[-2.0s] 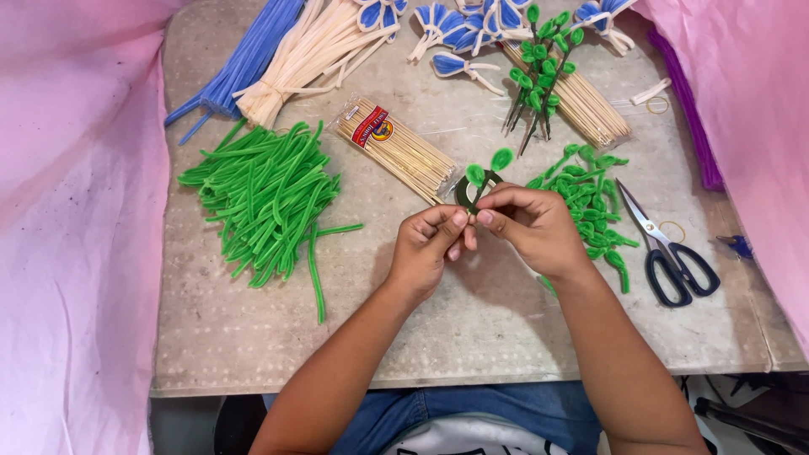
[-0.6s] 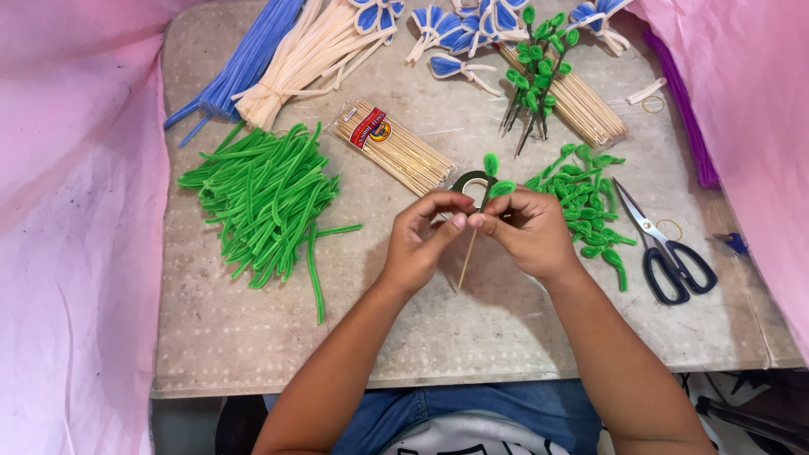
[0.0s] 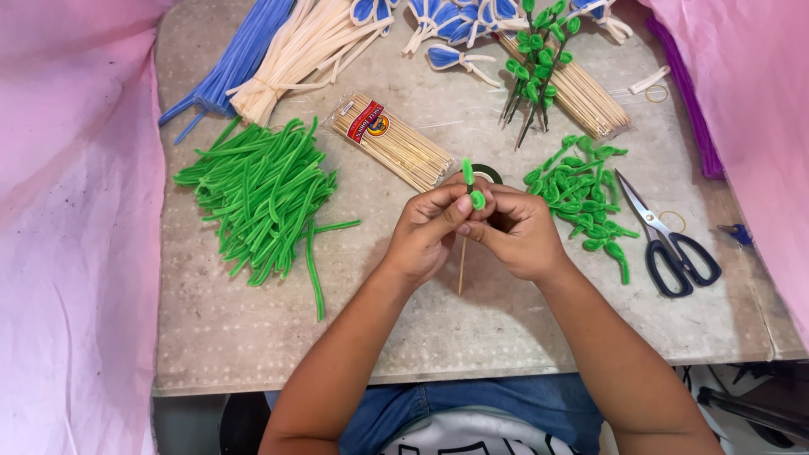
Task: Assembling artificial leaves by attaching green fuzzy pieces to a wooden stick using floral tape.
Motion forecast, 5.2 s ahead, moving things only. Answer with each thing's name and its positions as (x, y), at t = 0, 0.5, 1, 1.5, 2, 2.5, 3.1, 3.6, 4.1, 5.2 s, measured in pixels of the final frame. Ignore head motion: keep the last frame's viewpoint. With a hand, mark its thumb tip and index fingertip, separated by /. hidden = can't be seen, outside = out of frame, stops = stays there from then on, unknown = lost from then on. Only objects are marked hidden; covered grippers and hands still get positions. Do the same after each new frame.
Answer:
wooden stick with green leaves: (466, 227) (476, 213) (463, 202) (456, 195) (445, 190) (449, 192) (451, 202) (449, 203) (450, 194) (464, 198)
green fuzzy leaf piece: hidden hidden hidden hidden (523, 199) (521, 177) (495, 199) (483, 198) (497, 184) (492, 188)
left hand: (472, 195)/(489, 194) (480, 222)/(481, 217) (462, 206)/(462, 206) (455, 200)/(455, 209) (447, 197)/(448, 207) (449, 197)/(452, 207) (465, 210)/(463, 211) (461, 210)/(462, 210) (443, 204)/(461, 200) (457, 207)/(470, 190)
right hand: (457, 225)/(467, 226) (475, 203)/(484, 206) (469, 205)/(468, 198) (471, 201)/(469, 196) (536, 215)/(526, 197) (519, 176)/(511, 167) (492, 208)/(484, 193) (477, 203)/(479, 194) (509, 178)/(508, 166) (491, 193)/(496, 180)

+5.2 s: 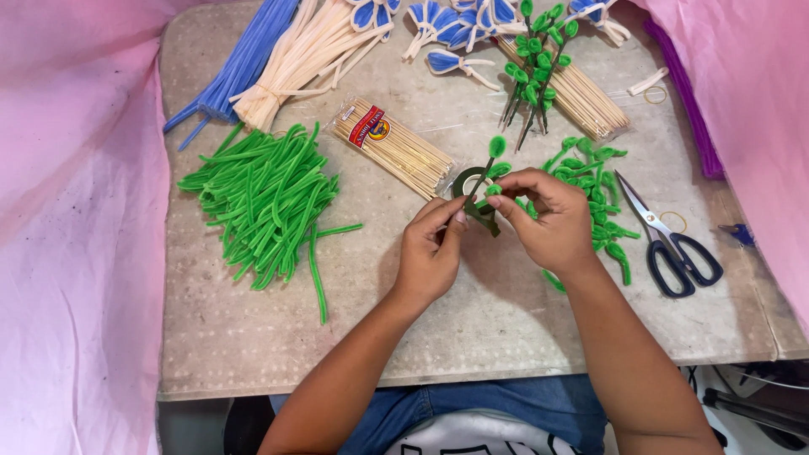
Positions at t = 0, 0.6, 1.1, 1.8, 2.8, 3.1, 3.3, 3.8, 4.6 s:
wooden stick with green leaves: (465, 202) (473, 207) (474, 207) (470, 209) (471, 210) (467, 208) (469, 207) (492, 232) (488, 216)
green fuzzy leaf piece: (493, 192) (480, 196) (481, 196) (472, 197) (466, 195) (459, 194) (460, 197) (483, 222) (483, 202)
left hand: (459, 211)/(472, 194) (469, 215)/(478, 200) (470, 217)/(482, 201) (460, 209)/(473, 209) (471, 213)/(485, 217) (461, 209)/(478, 228) (466, 213)/(481, 227) (487, 252)/(500, 250) (482, 221)/(487, 221)
right hand: (492, 197)/(497, 184) (479, 199)/(485, 188) (479, 199)/(488, 190) (475, 211)/(476, 211) (475, 200)/(476, 202) (472, 202)/(474, 208) (479, 202)/(479, 204) (490, 228)/(491, 242) (495, 207)/(494, 213)

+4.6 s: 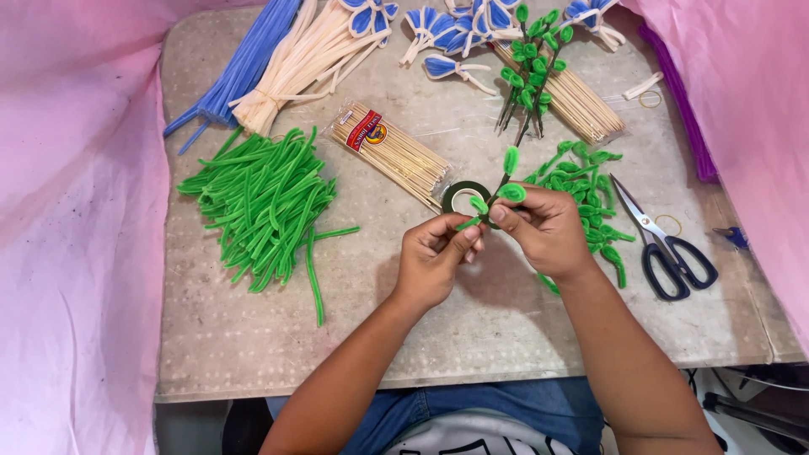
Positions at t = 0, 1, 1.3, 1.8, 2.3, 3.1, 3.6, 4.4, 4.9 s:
wooden stick with green leaves: (484, 220) (483, 212) (484, 220) (488, 199) (489, 204) (482, 189) (473, 184) (484, 200) (487, 189)
green fuzzy leaf piece: (479, 206) (498, 198) (487, 212) (492, 178) (496, 198) (480, 178) (487, 170) (502, 187) (493, 168)
left hand: (477, 225)/(483, 225) (471, 223)/(477, 230) (472, 239)/(478, 247) (474, 220)/(479, 218) (471, 225)/(483, 233) (467, 223)/(480, 225) (457, 214)/(472, 225) (464, 222)/(475, 235) (473, 221)/(473, 216)
right hand: (491, 211)/(489, 217) (484, 206)/(480, 220) (486, 219)/(477, 223) (486, 200)/(486, 203) (487, 212)/(478, 201) (491, 211)/(488, 206) (485, 210)/(482, 206) (473, 221)/(466, 210) (476, 207)/(480, 210)

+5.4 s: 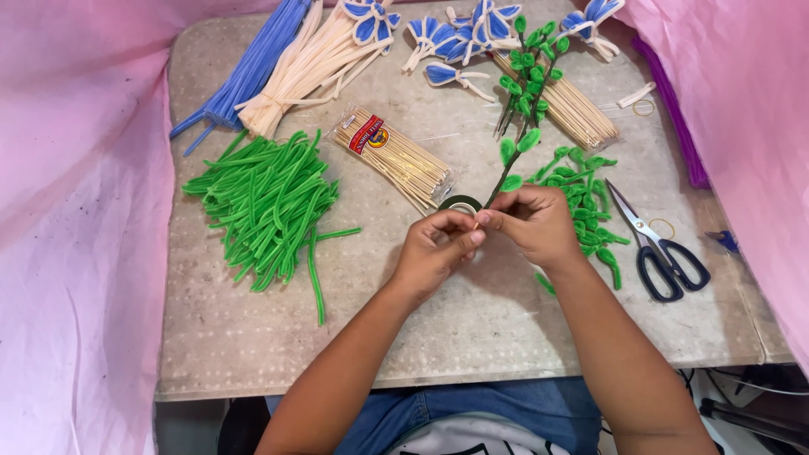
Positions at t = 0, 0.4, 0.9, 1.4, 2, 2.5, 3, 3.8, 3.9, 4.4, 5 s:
wooden stick with green leaves: (493, 193) (486, 190) (486, 187) (489, 186) (480, 179) (468, 173) (473, 174) (471, 175) (473, 175) (466, 187) (454, 184)
dark green floral tape roll: (460, 211) (457, 214) (456, 214) (457, 215) (474, 228) (468, 225) stops
green fuzzy leaf piece: (511, 183) (499, 175) (480, 175) (502, 181) (486, 173) (474, 166) (480, 166) (473, 165) (474, 168) (468, 187) (456, 178)
green fuzzy leaf piece: hidden hidden hidden hidden hidden hidden (513, 192) (500, 207) (496, 210) (490, 208) (479, 207)
left hand: (482, 233)/(477, 224) (473, 226)/(478, 233) (470, 222)/(473, 228) (471, 219)/(483, 231) (466, 216)/(467, 214) (459, 212)/(458, 209) (460, 213)/(460, 210) (471, 221)/(474, 216) (479, 226)/(480, 216) (473, 224)/(468, 229) (470, 220)/(466, 226)
right hand: (478, 219)/(485, 211) (476, 215)/(471, 222) (469, 215)/(471, 215) (468, 218)/(477, 222) (491, 183)/(485, 189) (545, 195)/(531, 186) (529, 186)/(518, 183) (507, 201)/(502, 195) (501, 204)/(498, 198) (488, 211)/(484, 201) (478, 218)/(483, 188)

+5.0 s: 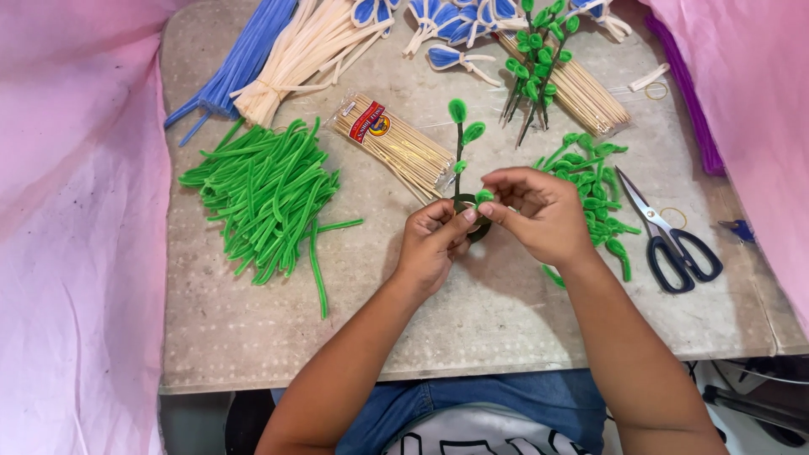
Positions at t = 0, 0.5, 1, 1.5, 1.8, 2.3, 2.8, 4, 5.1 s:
wooden stick with green leaves: (458, 173) (457, 172) (457, 173) (456, 174) (460, 168) (483, 169) (483, 167) (481, 169) (476, 165)
green fuzzy leaf piece: (460, 167) (460, 164) (459, 165) (460, 168) (461, 157) (491, 162) (487, 158) (484, 160) (470, 156)
green fuzzy leaf piece: (484, 197) (478, 194) (471, 197) (465, 204) (481, 190) (482, 187) (478, 191) (466, 192) (471, 194)
right hand: (483, 209)/(488, 178) (485, 195)/(484, 189) (476, 198)/(473, 196) (473, 201)/(472, 203) (489, 189)/(486, 190) (494, 187)/(490, 186) (486, 194)/(484, 190) (475, 191)/(475, 190) (481, 191)/(480, 193)

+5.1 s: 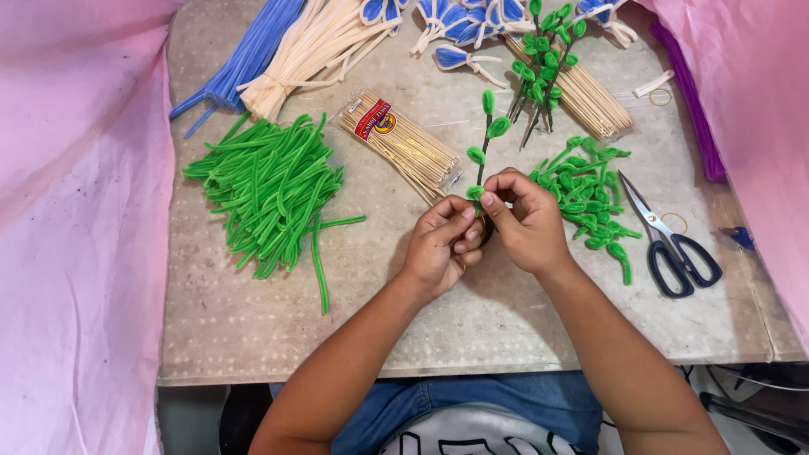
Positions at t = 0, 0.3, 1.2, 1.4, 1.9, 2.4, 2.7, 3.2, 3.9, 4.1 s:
green fuzzy leaf piece: (475, 155) (476, 157) (502, 164) (496, 162) (490, 159) (490, 159) (485, 159) (489, 159) stops
green fuzzy leaf piece: (475, 193) (476, 194) (488, 199) (505, 196) (499, 193) (486, 198) stops
right hand: (486, 190)/(484, 192) (486, 192)/(485, 194) (469, 203)/(488, 193) (485, 189)/(490, 186) (492, 188)/(489, 183) (491, 190)/(499, 187) stops

